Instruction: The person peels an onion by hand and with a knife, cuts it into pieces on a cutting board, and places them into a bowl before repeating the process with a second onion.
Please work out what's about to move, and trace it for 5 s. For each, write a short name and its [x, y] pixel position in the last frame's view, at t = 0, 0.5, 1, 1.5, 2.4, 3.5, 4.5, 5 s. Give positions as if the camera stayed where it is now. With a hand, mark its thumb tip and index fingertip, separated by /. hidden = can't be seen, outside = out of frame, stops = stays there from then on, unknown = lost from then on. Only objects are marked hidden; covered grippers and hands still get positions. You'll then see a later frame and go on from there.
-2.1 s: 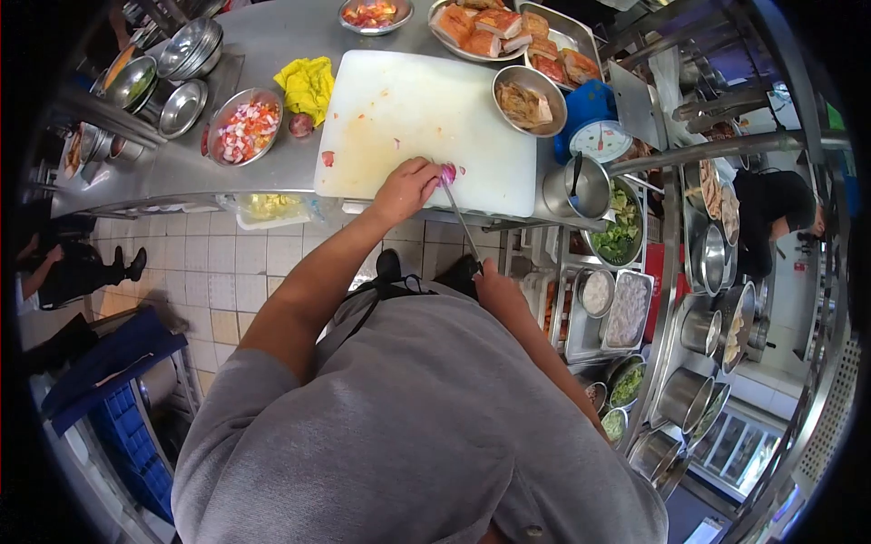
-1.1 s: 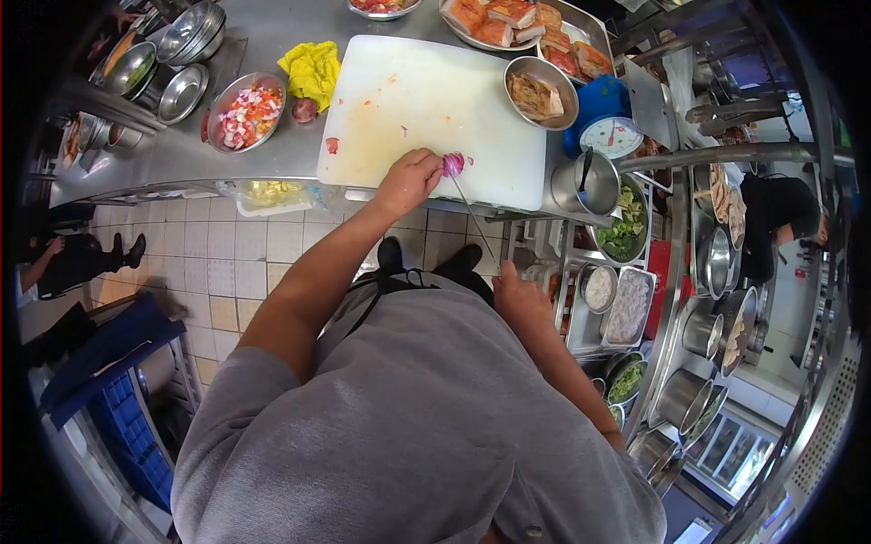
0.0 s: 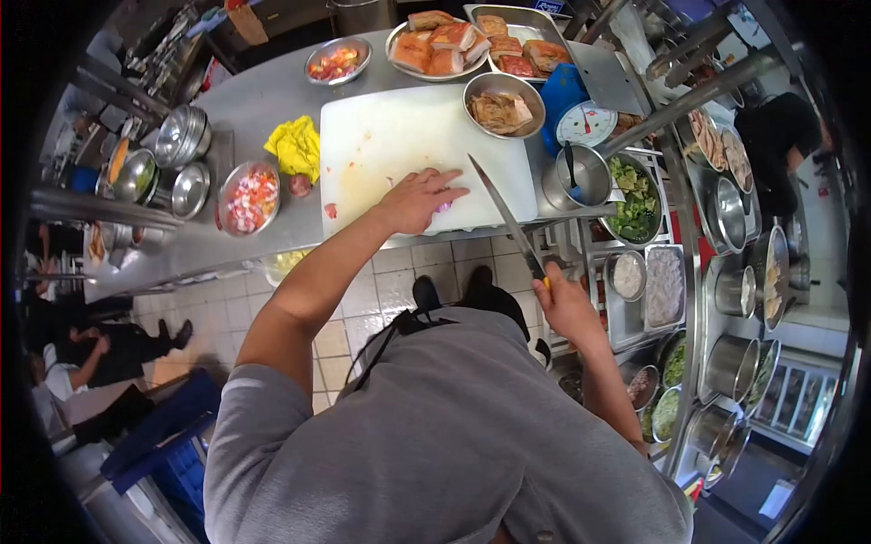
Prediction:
chef's knife with yellow handle: [514, 226] [490, 235] [471, 228] [470, 228] [482, 230] [495, 233] [489, 237] [463, 218]
left hand: [426, 207]/[462, 189] [432, 217]/[430, 188] [431, 214]/[428, 190] [437, 207]/[433, 194] [432, 215]/[431, 197] [433, 210]/[430, 198] [428, 206]/[425, 201] [425, 209]/[423, 204]
right hand: [535, 280]/[549, 277] [517, 280]/[524, 277] [501, 269]/[506, 262] [500, 266]/[499, 256] [511, 262]/[514, 254] [522, 258]/[528, 253] [520, 267]/[526, 258] [493, 251]/[501, 246]

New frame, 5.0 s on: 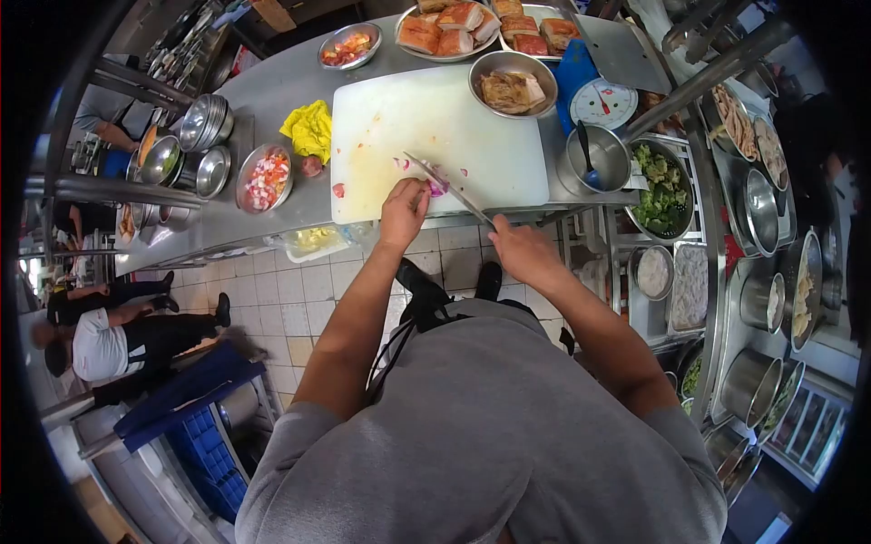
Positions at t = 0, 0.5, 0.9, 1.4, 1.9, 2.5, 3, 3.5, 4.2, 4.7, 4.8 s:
chef's knife with yellow handle: [463, 199] [478, 221] [461, 207] [468, 211] [463, 217] [454, 187] [505, 212] [523, 225] [384, 217] [317, 169] [364, 149]
peeled red onion: [434, 186] [436, 184] [434, 178] [434, 173] [433, 175] [428, 177] [432, 175] [436, 173] [330, 172] [266, 177] [266, 177]
left hand: [428, 189]/[426, 184] [428, 188]/[425, 184] [425, 185]/[423, 180] [419, 188]/[416, 183] [420, 188]/[417, 184] [404, 185]/[404, 168] [446, 184]/[465, 169] [441, 169]/[435, 148] [346, 141]/[343, 126] [221, 166]/[223, 157] [195, 160]/[198, 150]
right hand: [493, 234]/[503, 229] [509, 257]/[521, 252] [491, 236]/[500, 233] [504, 243]/[517, 240] [496, 251]/[509, 247] [488, 216]/[502, 204] [526, 239]/[539, 216] [545, 252]/[536, 249] [386, 244]/[390, 231] [332, 195]/[336, 184] [374, 175]/[376, 167]

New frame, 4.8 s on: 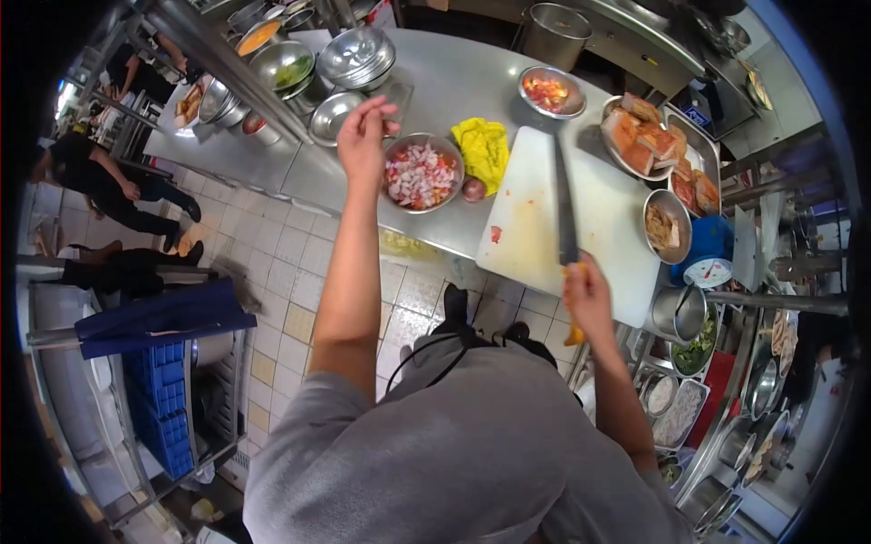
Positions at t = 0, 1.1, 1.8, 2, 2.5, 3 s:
chef's knife with yellow handle: [566, 228] [571, 255] [610, 310] [612, 322] [586, 286] [574, 268]
unpeeled red onion: [474, 189] [491, 170] [561, 276] stops
left hand: [372, 105]/[380, 95] [499, 176]/[499, 157] [572, 278]/[570, 270] [573, 274]/[569, 270] [573, 273]/[567, 266] [568, 283]/[561, 267]
right hand: [569, 261]/[564, 249] [585, 288]/[584, 285] [625, 348]/[627, 342] [628, 359]/[630, 355] [599, 322]/[600, 319] [584, 301]/[585, 295]

